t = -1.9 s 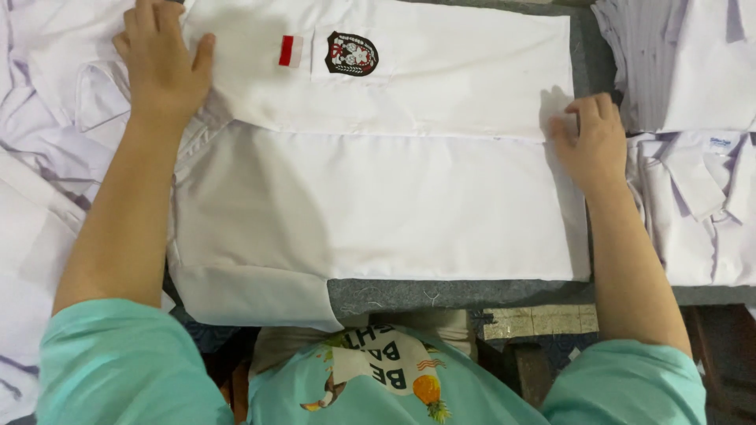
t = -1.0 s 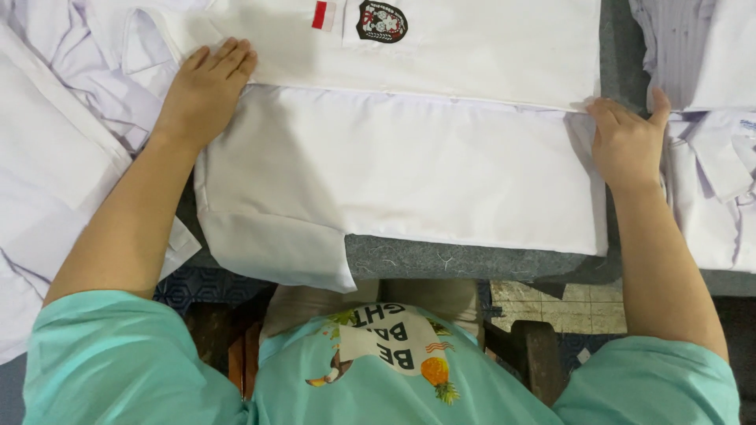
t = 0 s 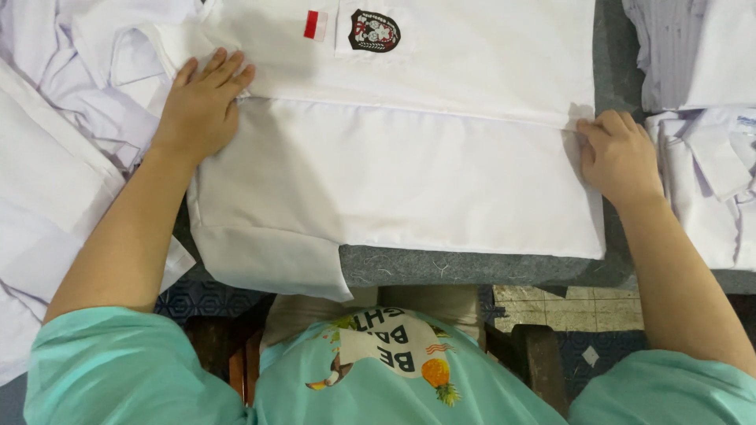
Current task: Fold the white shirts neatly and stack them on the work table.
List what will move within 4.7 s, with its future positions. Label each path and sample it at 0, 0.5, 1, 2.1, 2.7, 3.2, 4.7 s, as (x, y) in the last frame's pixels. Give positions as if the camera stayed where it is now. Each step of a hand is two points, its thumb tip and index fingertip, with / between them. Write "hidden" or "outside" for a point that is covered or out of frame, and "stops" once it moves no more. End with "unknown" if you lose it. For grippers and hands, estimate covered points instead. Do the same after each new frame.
white shirt with badge and flag patch: (378, 112) (378, 122) (379, 130) (372, 136) (371, 107) (371, 104) (407, 95)
left hand: (227, 98)/(251, 69) outside outside outside (318, 20)/outside (308, 18)/outside (267, 39)/(277, 40)
right hand: (593, 138)/(581, 125) (608, 18)/(604, 37) (602, 12)/(601, 14) (594, 18)/(596, 23) outside outside (297, 84)/(303, 82)

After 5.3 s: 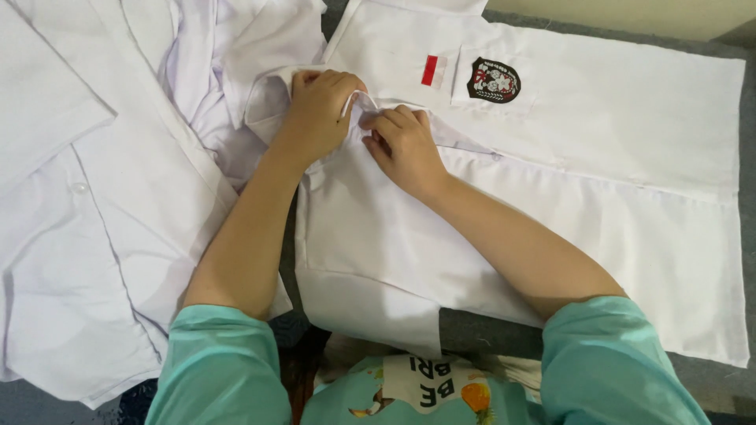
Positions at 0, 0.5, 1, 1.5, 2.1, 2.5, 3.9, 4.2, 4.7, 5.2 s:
left hand: (348, 97)/(363, 102) (353, 105)/(364, 102) (353, 117)/(368, 123) (355, 119)/(368, 121) (353, 119)/(364, 125) (372, 131)/(366, 127) (354, 126)/(365, 131) (360, 125)/(366, 124) (370, 123)/(367, 120) (360, 119)/(366, 117)
right hand: (368, 138)/(363, 131) (369, 140)/(369, 129) (370, 131)/(374, 131) (370, 130)/(377, 136) (372, 131)/(377, 134) (372, 132)/(377, 125) (379, 127)/(377, 124) stops

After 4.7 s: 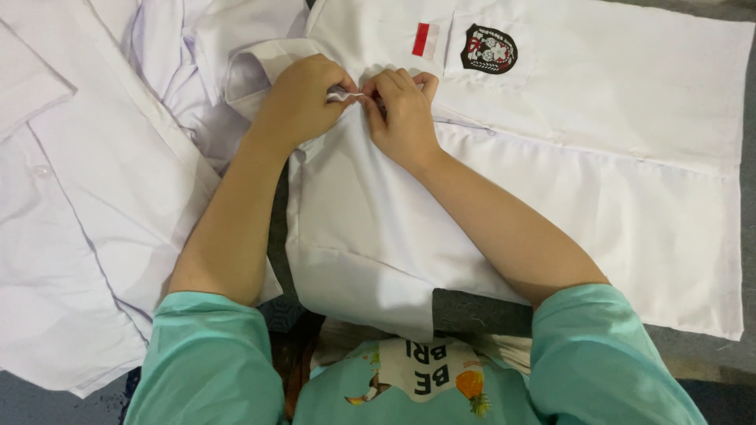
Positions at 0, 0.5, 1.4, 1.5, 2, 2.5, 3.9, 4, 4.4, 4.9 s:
left hand: (357, 99)/(354, 96) (346, 95)/(353, 93) (341, 104)/(329, 112) (339, 104)/(328, 111) (352, 98)/(357, 99) (355, 96)/(362, 98) (287, 50)/(272, 72) (279, 50)/(269, 71) (282, 56)/(268, 74) (305, 87)/(271, 104)
right hand: (364, 96)/(367, 102) (364, 101)/(365, 102) (380, 101)/(367, 104) (378, 101)/(366, 103) (378, 94)/(374, 93) (382, 90)/(373, 91) (397, 106)/(400, 96) (403, 104)/(407, 96) (438, 103)/(445, 98) (523, 129)/(528, 118)

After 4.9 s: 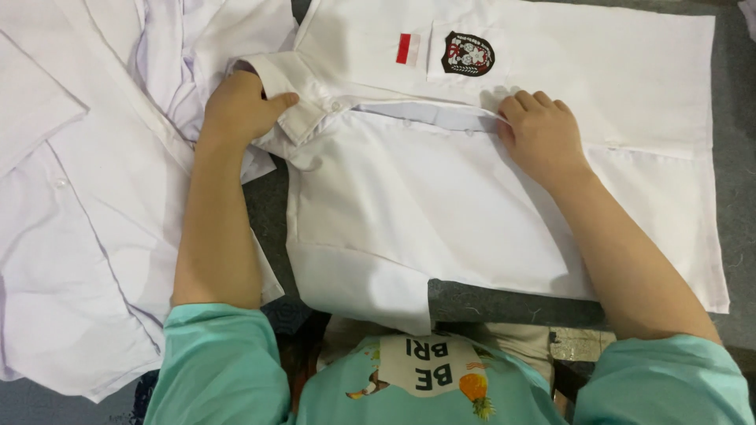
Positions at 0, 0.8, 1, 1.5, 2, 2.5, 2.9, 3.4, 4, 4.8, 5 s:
white shirt with badge and flag patch: (470, 135) (456, 142) (450, 137) (438, 129) (441, 124) (444, 122) (447, 122) (462, 140) (467, 140) stops
left hand: (295, 96)/(263, 114) (268, 75)/(246, 112) (255, 73)/(235, 106) (255, 64)/(234, 98) (253, 63)/(224, 100) (257, 61)/(224, 96) (255, 60)/(230, 88) (354, 105)/(380, 89) (403, 114)/(401, 110) (396, 117)/(398, 109) (398, 120)/(399, 112)
right hand: (503, 125)/(508, 114) (733, 148)/(727, 136) (710, 126)/(694, 156) (668, 106)/(678, 127) (691, 100)/(698, 139) (701, 98)/(706, 138) (696, 96)/(701, 121) (486, 128)/(488, 125) (413, 138)/(410, 132) (408, 142)/(416, 133) (407, 141)/(414, 135)

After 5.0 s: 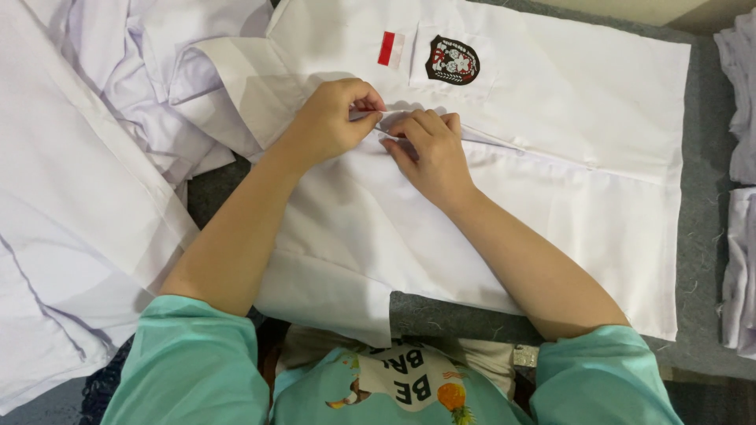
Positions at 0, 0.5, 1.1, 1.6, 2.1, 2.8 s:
left hand: (378, 122)/(380, 114) (381, 125)/(383, 118) (382, 124)/(386, 121) (381, 126)/(384, 120) (381, 131)/(385, 125) (382, 140)/(384, 129)

